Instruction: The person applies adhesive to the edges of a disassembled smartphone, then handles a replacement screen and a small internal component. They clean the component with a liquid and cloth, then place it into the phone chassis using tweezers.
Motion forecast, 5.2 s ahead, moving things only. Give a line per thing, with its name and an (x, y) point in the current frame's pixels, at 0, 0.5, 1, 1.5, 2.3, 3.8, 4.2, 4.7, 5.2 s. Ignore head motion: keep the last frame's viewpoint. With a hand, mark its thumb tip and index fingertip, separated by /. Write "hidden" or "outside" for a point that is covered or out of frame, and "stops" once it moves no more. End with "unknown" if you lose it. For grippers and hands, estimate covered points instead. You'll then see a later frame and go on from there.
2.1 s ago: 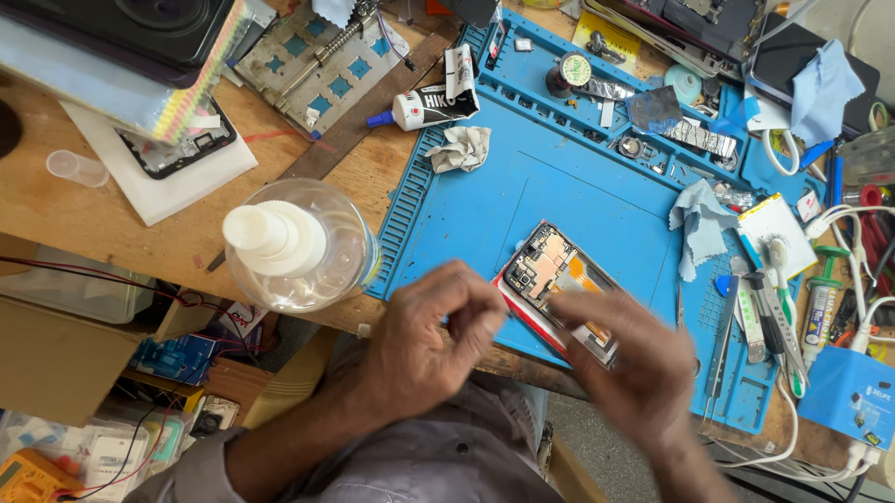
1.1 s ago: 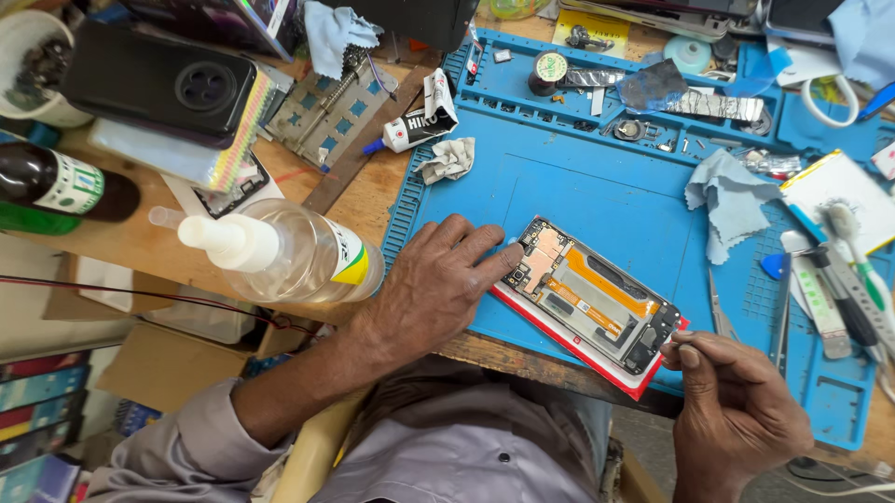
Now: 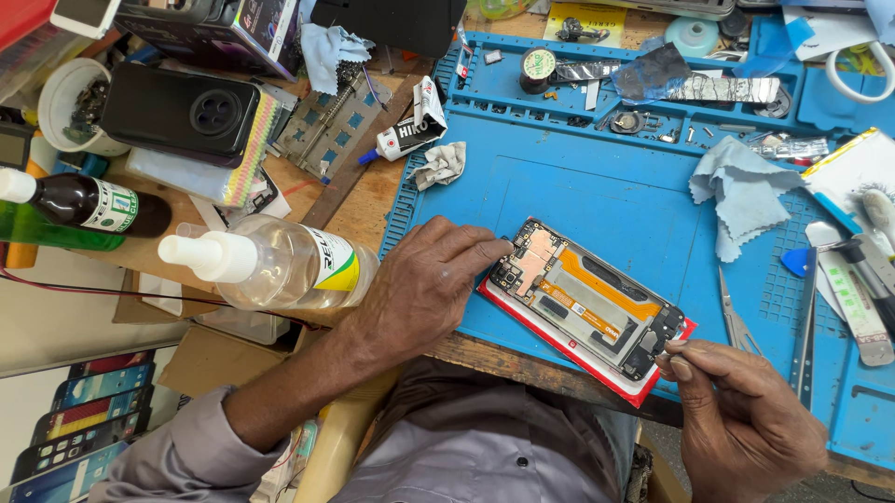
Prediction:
tiny silver and black phone component: (674, 345) (674, 343) (657, 296) (639, 248) stops
tiny black square component: hidden hidden (467, 256) (467, 279) (498, 323) (496, 310) (491, 323) (560, 279) (629, 235)
left hand: (472, 275)/(504, 245) (486, 237)/(503, 222) (463, 259)/(462, 262) (481, 296)/(477, 293) (499, 332)/(496, 322) (498, 292)/(501, 286) (498, 327)/(507, 313) (494, 342)/(517, 309) (494, 303)/(498, 259)
right hand: (685, 349)/(691, 347) (684, 351)/(695, 348) (718, 275)/(725, 265) (694, 266)/(699, 244) (545, 346)/(542, 328) (539, 310)/(528, 315) (523, 326)/(532, 323) (566, 314)/(575, 305) (659, 248)/(664, 240)

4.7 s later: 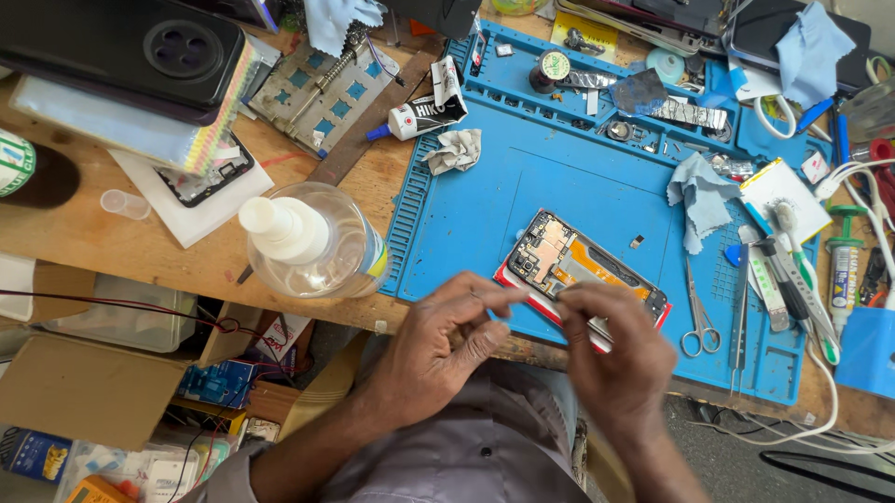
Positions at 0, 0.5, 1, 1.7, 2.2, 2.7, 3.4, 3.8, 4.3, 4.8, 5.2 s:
long metal tweezers: (740, 313) hidden hidden hidden (725, 334) (749, 253) (685, 227) (633, 248) (619, 256) stops
tiny black square component: (574, 267) (625, 229) (612, 218) stops
left hand: (504, 329)/(522, 296) (496, 291)/(502, 249) (498, 292)/(501, 255) (508, 313)/(524, 193) (488, 304)/(485, 201) (512, 297)/(506, 249) (511, 298)/(503, 266) stops
right hand: (561, 300)/(572, 291) (627, 243)/(632, 236) (646, 239)/(648, 225) (722, 334)/(726, 310) (723, 314)/(733, 313) (734, 273)/(751, 251) (614, 246)/(646, 229) (572, 262)/(594, 245) (560, 266)/(583, 252) stops

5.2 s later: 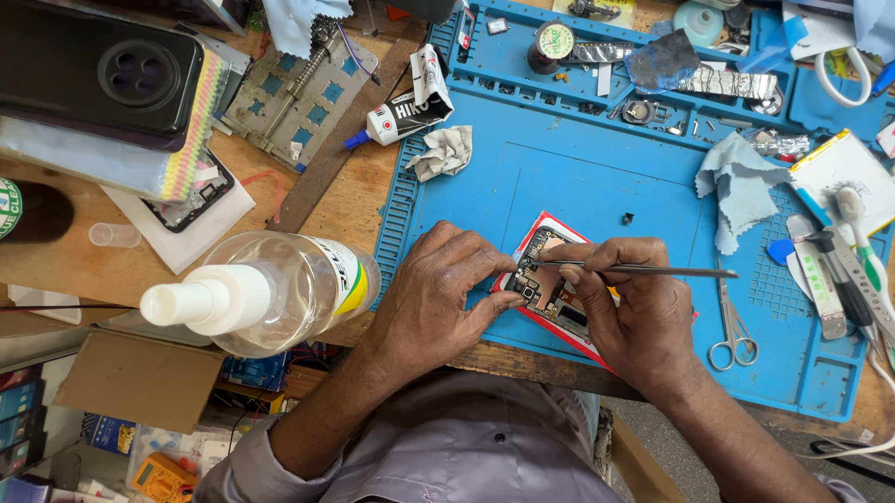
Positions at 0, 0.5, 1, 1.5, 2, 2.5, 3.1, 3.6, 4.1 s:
long metal tweezers: (636, 270) (639, 256) (640, 252) (638, 256) (634, 263) (722, 256) (796, 286) hidden hidden
left hand: (516, 302)/(509, 267) (515, 301)/(508, 265) (516, 301)/(510, 266) (516, 299)/(510, 263) (516, 300)/(509, 267) (515, 289)/(511, 259) (488, 292)/(485, 276) (485, 292)/(490, 252) (495, 294)/(497, 256)
right hand: (573, 269)/(597, 255) (578, 262)/(603, 248) (581, 258)/(603, 245) (575, 263)/(597, 249) (573, 265)/(593, 250) (634, 255)/(672, 241) (769, 283)/(792, 247) (655, 229)/(656, 214) (644, 223)/(647, 214)

